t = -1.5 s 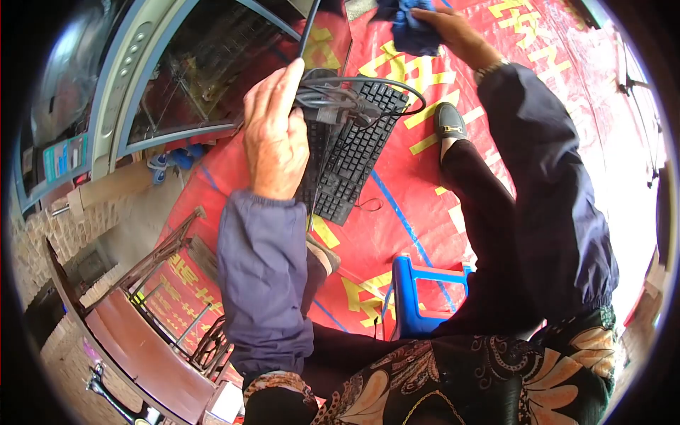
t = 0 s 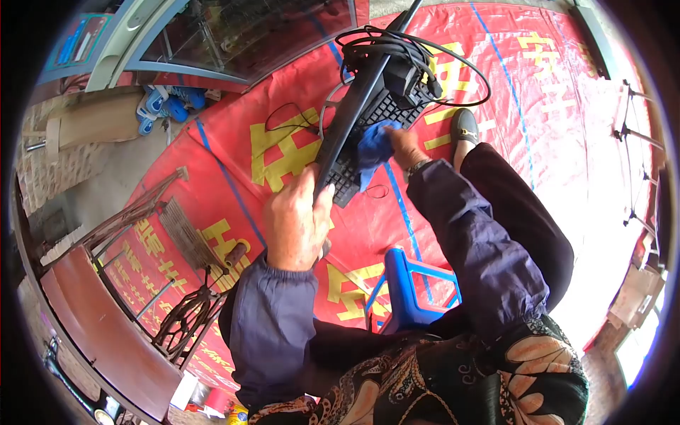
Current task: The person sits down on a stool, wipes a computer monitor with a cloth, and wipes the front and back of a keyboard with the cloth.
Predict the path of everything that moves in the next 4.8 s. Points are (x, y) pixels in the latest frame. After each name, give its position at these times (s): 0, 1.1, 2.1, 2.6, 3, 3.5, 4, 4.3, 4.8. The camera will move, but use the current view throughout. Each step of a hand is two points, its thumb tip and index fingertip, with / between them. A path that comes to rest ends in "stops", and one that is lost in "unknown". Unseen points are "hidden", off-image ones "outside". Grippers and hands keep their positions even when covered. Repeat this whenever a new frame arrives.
black computer keyboard: (374, 133) (374, 133) (374, 133) (374, 133) (374, 133) (374, 133) (374, 133) (368, 164) (380, 171)
blue cleaning cloth: (374, 149) hidden (394, 132) (384, 132) (376, 153) (359, 157) (383, 178) (381, 212) (387, 216)
left hand: (329, 189)/(319, 171) (322, 183)/(319, 171) (328, 190)/(321, 172) (330, 186)/(322, 168) (328, 186)/(321, 168) (332, 185)/(320, 165) (369, 234)/(365, 230) (343, 212)/(325, 202) (360, 218)/(348, 212)
right hand: (380, 127)/(383, 131) (382, 109)/(392, 114) (380, 91)/(387, 88) (367, 100)/(369, 97) (341, 152)/(347, 150) (359, 142)/(364, 143) (384, 173)/(388, 177) (384, 208)/(387, 208) (392, 203)/(388, 204)

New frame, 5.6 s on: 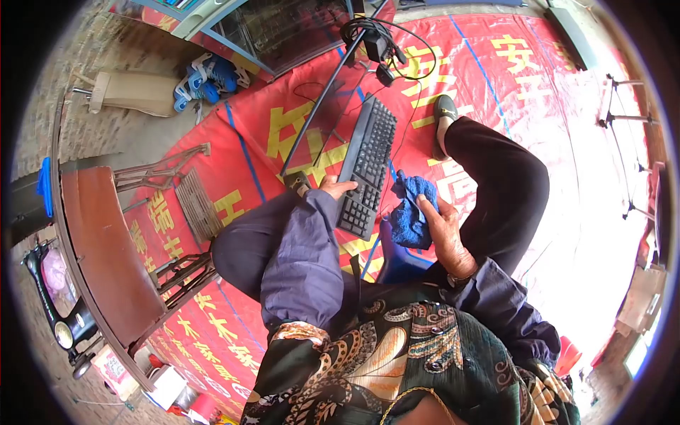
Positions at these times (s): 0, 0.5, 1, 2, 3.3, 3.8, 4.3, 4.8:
black computer keyboard: (367, 166) (361, 193) (371, 194) (322, 207) (318, 214) (317, 214) (317, 211) (318, 208)
blue cleaning cloth: (412, 210) (466, 248) (483, 248) (492, 251) (363, 226) (390, 300) (257, 151) (210, 214)
left hand: (356, 183)/(356, 181) (348, 221)/(349, 212) (350, 253)/(347, 247) (314, 275)/(313, 257) (313, 271)/(319, 260) stops
right hand: (421, 198)/(414, 200) (484, 237)/(472, 230) (503, 238)/(491, 233) (509, 240)/(497, 236) (375, 260)/(389, 249) (404, 326)/(404, 314) (260, 167)/(272, 152) (206, 221)/(204, 183)

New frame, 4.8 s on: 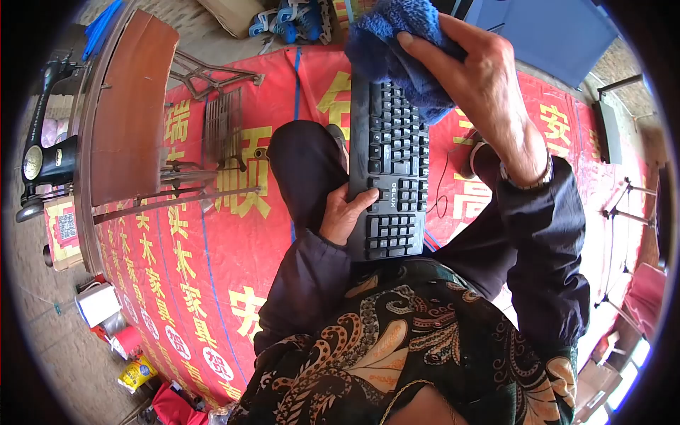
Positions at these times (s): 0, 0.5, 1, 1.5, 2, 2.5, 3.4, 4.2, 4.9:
black computer keyboard: (391, 143) (390, 137) (387, 143) (388, 139) (386, 141) (385, 138) (381, 130) (382, 130) (385, 135)
blue cleaning cloth: (402, 51) (366, 141) (363, 87) (372, 124) (382, 74) (369, 108) (392, 20) (410, 23) (403, 43)
right hand: (405, 49)/(411, 33) (373, 170)/(364, 161) (360, 101)/(351, 97) (386, 159)/(383, 154) (382, 94)/(381, 95) (372, 143)/(372, 140) (387, 3)/(385, 5) (412, 22)/(412, 19) (415, 56)/(407, 51)

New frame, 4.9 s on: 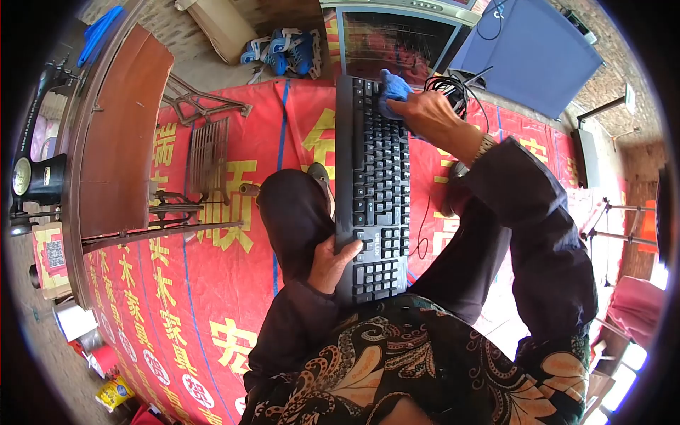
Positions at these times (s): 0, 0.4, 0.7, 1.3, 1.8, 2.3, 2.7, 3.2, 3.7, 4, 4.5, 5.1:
black computer keyboard: (373, 189) (374, 189) (375, 188) (377, 197) (379, 199) (377, 203) (378, 204) (378, 202) (374, 199) (375, 200) stops
blue cleaning cloth: (395, 96) (414, 93) (408, 105) (414, 134) (444, 220) (434, 239) (495, 229) (507, 299) (429, 277) (425, 272) (422, 284) (419, 274)
left hand: (359, 242)/(363, 237) (360, 242)/(363, 237) (360, 242)/(363, 237) (362, 242)/(366, 236) (364, 242)/(365, 230) (353, 217)/(364, 217) (350, 214)/(362, 212) (349, 210)/(360, 209) (351, 209)/(359, 208) (353, 209)/(362, 209) (356, 211)/(365, 211) (358, 212)/(366, 210)
right hand: (406, 109)/(399, 104) (421, 92)/(413, 85) (417, 119)/(409, 110) (422, 156)/(408, 142) (448, 232)/(450, 214) (438, 276)/(433, 255) (501, 243)/(508, 222) (520, 304)/(517, 289) (429, 278)/(435, 268) (416, 283)/(431, 256) (422, 289)/(429, 278) (420, 278)/(428, 270)

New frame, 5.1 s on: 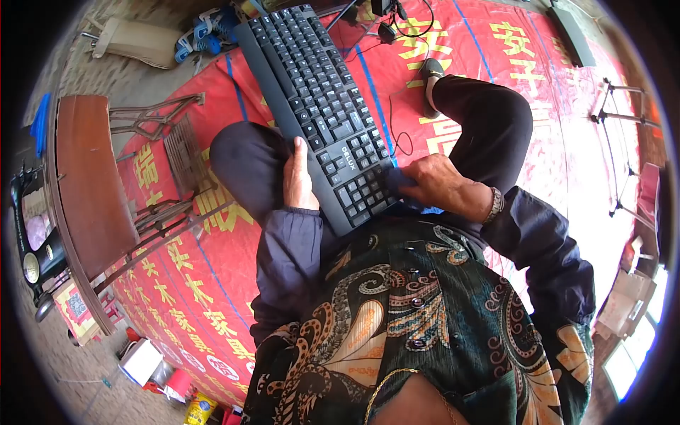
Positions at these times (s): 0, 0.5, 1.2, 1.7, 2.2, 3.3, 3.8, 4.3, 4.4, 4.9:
blue cleaning cloth: (399, 183) (392, 178) (360, 158) (356, 164) (369, 141) (365, 157) (370, 111) (359, 168) (358, 168) (369, 152)
right hand: (402, 187)/(410, 176) (389, 182)/(398, 172) (350, 159)/(358, 146) (336, 156)/(347, 144) (349, 132)/(359, 122) (367, 162)/(373, 155) (361, 110)/(370, 98) (358, 183)/(366, 175) (358, 186)/(364, 178) (378, 166)/(378, 164)

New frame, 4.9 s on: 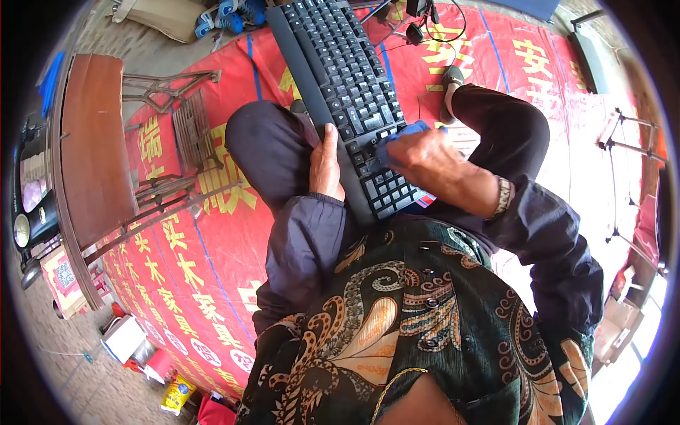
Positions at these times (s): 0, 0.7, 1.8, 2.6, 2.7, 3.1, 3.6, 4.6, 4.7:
black computer keyboard: (348, 106) (348, 105) (353, 110) (335, 94) (334, 93) (331, 87) (330, 82) (338, 94) (336, 94)
blue cleaning cloth: (395, 146) (352, 152) (476, 199) (375, 193) (372, 186) (367, 178) (364, 170) (429, 194) (430, 197)
left hand: (329, 124)/(344, 122) (305, 126)/(347, 121) (340, 118)/(347, 115) (311, 101)/(339, 102) (312, 101)/(340, 100) (318, 106)/(347, 105) (324, 105)/(349, 106) (317, 107)/(333, 102) (317, 107)/(332, 102)
right hand: (403, 162)/(403, 159) (343, 149)/(349, 137) (477, 203)/(476, 184) (370, 187)/(374, 178) (359, 174)/(366, 166) (350, 156)/(358, 149) (337, 141)/(353, 133) (425, 188)/(435, 183) (429, 191)/(438, 186)

